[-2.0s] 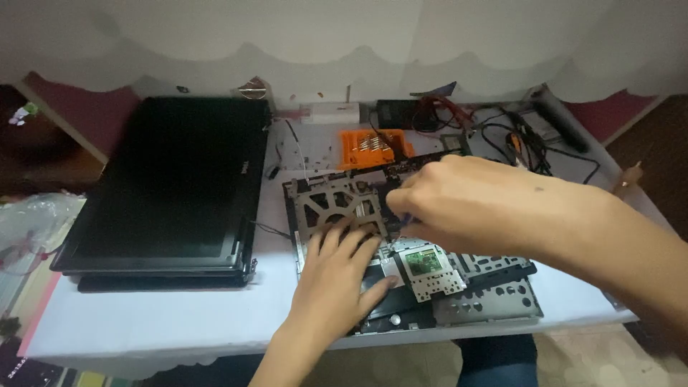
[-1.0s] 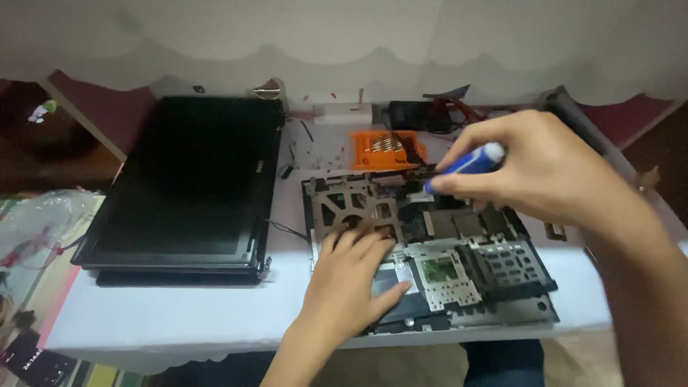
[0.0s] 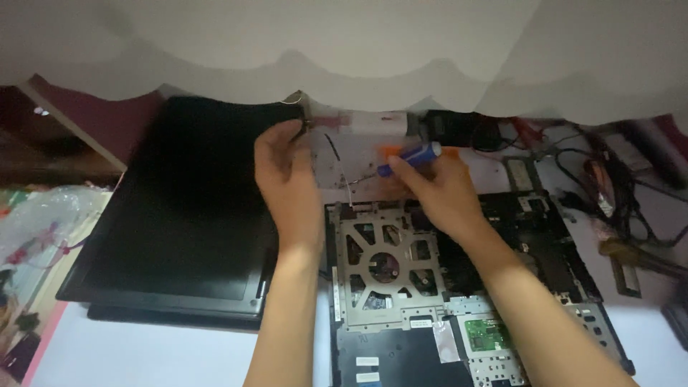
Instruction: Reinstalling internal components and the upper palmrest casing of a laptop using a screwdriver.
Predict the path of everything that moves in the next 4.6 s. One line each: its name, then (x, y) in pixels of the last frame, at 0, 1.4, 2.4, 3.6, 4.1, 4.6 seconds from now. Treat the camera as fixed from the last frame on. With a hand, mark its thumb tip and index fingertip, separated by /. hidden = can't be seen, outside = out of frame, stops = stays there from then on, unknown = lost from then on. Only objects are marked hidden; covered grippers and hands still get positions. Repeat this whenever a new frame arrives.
blue-handled screwdriver: (396, 164) (430, 146) (427, 149) (463, 144) (584, 289) (635, 335)
tiny screw: hidden hidden (354, 164) (373, 159) (456, 284) (490, 326)
left hand: (302, 145)/(290, 121) (349, 169)/(347, 150) (353, 168)/(355, 160) (378, 161)/(373, 161) (451, 285)/(449, 268) (484, 340)/(482, 318)
right hand: (394, 157)/(399, 173) (430, 130)/(426, 139) (436, 132)/(431, 139) (500, 125)/(482, 130) (626, 283)/(595, 285) (685, 329)/(654, 324)

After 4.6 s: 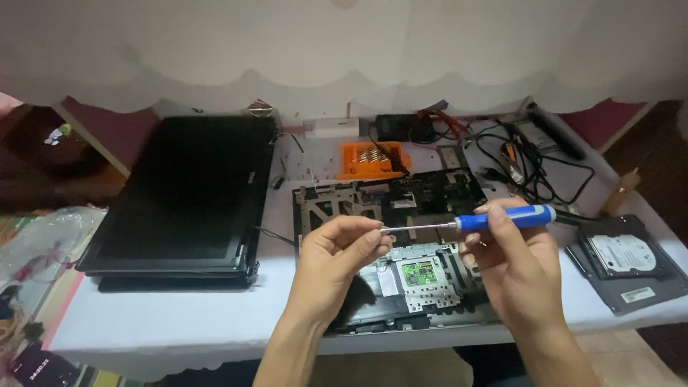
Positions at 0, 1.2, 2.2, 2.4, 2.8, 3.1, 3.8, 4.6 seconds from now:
blue-handled screwdriver: (473, 223) (533, 226) (483, 194) (483, 194) (480, 193) (485, 197) (479, 200) hidden
tiny screw: (384, 229) (446, 243) hidden hidden hidden hidden hidden hidden
left hand: (379, 238)/(380, 226) (440, 256)/(444, 220) (461, 228)/(470, 217) (461, 226)/(473, 220) (470, 234)/(469, 222) (471, 224)/(469, 197) (486, 224)/(474, 180) (489, 231)/(471, 180)
right hand: (495, 211)/(483, 214) (530, 217)/(525, 218) (464, 205)/(488, 220) (464, 204)/(482, 219) (459, 205)/(489, 218) (454, 216)/(479, 200) (460, 210)/(471, 187) (461, 204)/(497, 208)

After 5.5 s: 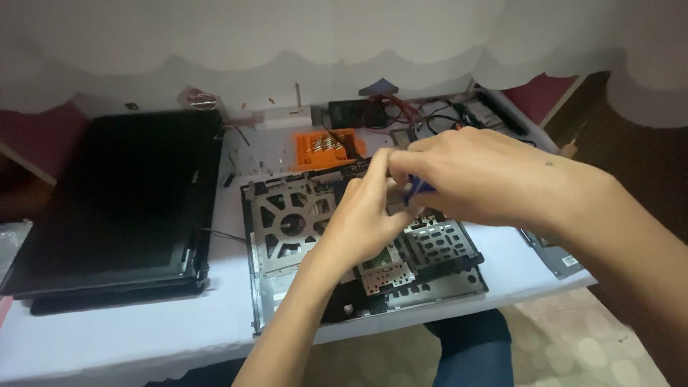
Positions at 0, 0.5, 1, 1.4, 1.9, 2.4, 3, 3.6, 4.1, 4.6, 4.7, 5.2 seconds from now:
blue-handled screwdriver: (414, 189) (411, 191) (415, 191) (413, 195) (407, 193) (405, 184) (405, 193) (416, 184) (541, 200) (514, 226) (498, 226) (495, 228)
laptop palmrest casing with metal frame: (359, 234) (359, 234) (359, 234) (359, 234) (360, 231) (357, 230) (357, 231) (354, 232) (362, 229) (361, 223) (365, 220) (372, 218)
left hand: (422, 206)/(407, 175) (424, 202)/(407, 181) (420, 207)/(410, 170) (413, 226)/(391, 179) (396, 248)/(377, 225) (391, 246)/(372, 226) (381, 248)/(371, 228) (384, 246)/(372, 228) (409, 263)/(375, 239) (405, 254)/(386, 233) (411, 252)/(386, 234) (347, 262)/(345, 239)
right hand: (419, 204)/(406, 190) (422, 202)/(400, 192) (409, 213)/(410, 185) (420, 209)/(407, 192) (429, 194)/(407, 192) (406, 197)/(407, 184) (417, 197)/(408, 191) (404, 195)/(415, 194) (545, 210)/(528, 198) (486, 231)/(490, 231) (470, 240)/(472, 218) (467, 233)/(467, 225)

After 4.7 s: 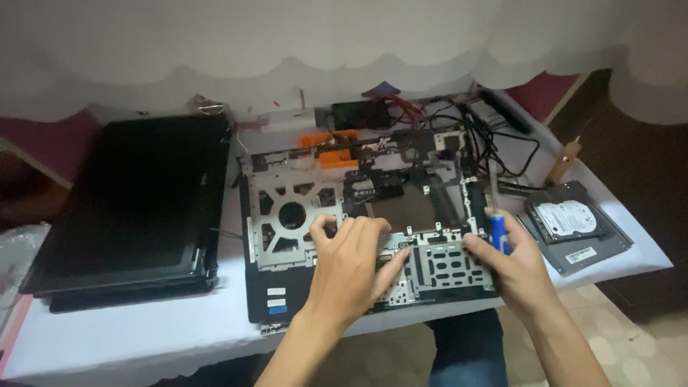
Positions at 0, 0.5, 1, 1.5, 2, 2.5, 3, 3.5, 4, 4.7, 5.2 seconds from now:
blue-handled screwdriver: (498, 224) (494, 225) (496, 226) (495, 224) (492, 219) (506, 225) (485, 227) (464, 229) hidden hidden hidden
laptop palmrest casing with metal frame: (365, 219) (373, 217) (371, 214) (371, 217) (370, 214) (362, 240) (360, 249) (359, 248) (352, 249) stops
left hand: (410, 250)/(386, 233) (348, 260)/(346, 238) (353, 259)/(351, 235) (349, 246)/(350, 241) (347, 245)/(349, 240) (344, 263)/(348, 257) (339, 275)/(341, 265) (341, 274)/(344, 266) (343, 271)/(342, 265) (197, 308)/(171, 231) (155, 285)/(149, 236)
right hand: (469, 237)/(472, 216) (467, 231)/(467, 222) (473, 232)/(474, 218) (474, 228)/(473, 221) (473, 224)/(470, 221) (515, 212)/(483, 203) (477, 224)/(482, 210) (469, 220)/(463, 218) (483, 217)/(466, 218) (484, 220)/(468, 223) (485, 221)/(470, 224)

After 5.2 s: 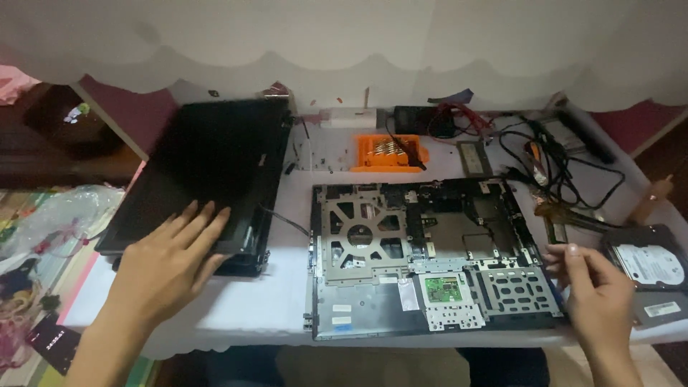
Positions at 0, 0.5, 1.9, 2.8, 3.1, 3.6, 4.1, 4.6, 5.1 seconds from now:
laptop palmrest casing with metal frame: (428, 256) (428, 256) (428, 256) (424, 259) (418, 253) (462, 145) (477, 159) (434, 249) (428, 252)
black Dell laptop screen: (206, 177) (186, 149) (204, 175) stops
left hand: (226, 258)/(227, 210) (168, 193)/(183, 167) (236, 267)/(237, 216) (373, 348)/(377, 283) (370, 344)/(372, 281) (340, 258)/(344, 199) (348, 284)/(353, 225) (395, 337)/(396, 282) (386, 340)/(388, 283)
right hand: (570, 248)/(549, 249) (571, 246)/(549, 249) (537, 258)/(535, 246) (549, 255)/(542, 251) (549, 255)/(542, 248) (546, 254)/(541, 252) (552, 254)/(545, 249) (569, 257)/(554, 240) (546, 266)/(544, 240)

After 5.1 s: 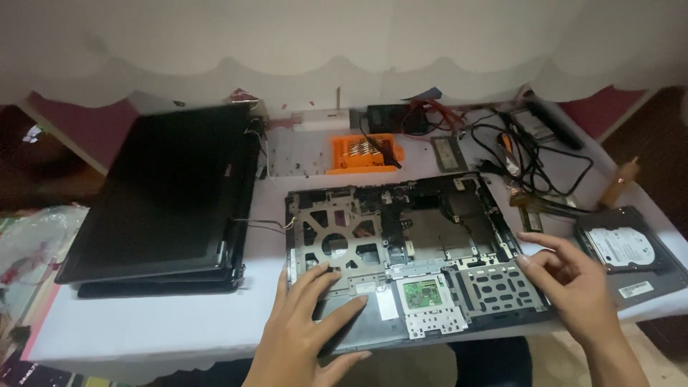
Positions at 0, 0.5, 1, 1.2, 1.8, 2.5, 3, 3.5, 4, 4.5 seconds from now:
laptop palmrest casing with metal frame: (406, 258) (404, 254) (403, 255) (393, 263) stops
black power cable: (527, 156) (527, 156) (527, 156) (527, 156) (527, 156) (527, 156) (527, 156) (528, 146) (555, 145) (535, 174)
small white part: hidden hidden hidden (528, 249) (546, 252) hidden hidden hidden hidden hidden
left hand: (368, 354)/(366, 295) (367, 353)/(365, 294) (362, 354)/(365, 293) (360, 336)/(354, 277) (340, 371)/(351, 296) (325, 350)/(348, 299) (332, 329)/(339, 296) (324, 333)/(338, 300) (321, 340)/(345, 301) (329, 327)/(327, 288)
right hand: (522, 263)/(519, 237) (525, 261)/(523, 234) (522, 267)/(518, 237) (522, 262)/(515, 241) (544, 258)/(533, 249) (488, 110)/(486, 100) (507, 113)/(518, 99) (529, 148)/(541, 147) (579, 111)/(594, 128) (536, 147)/(537, 150)

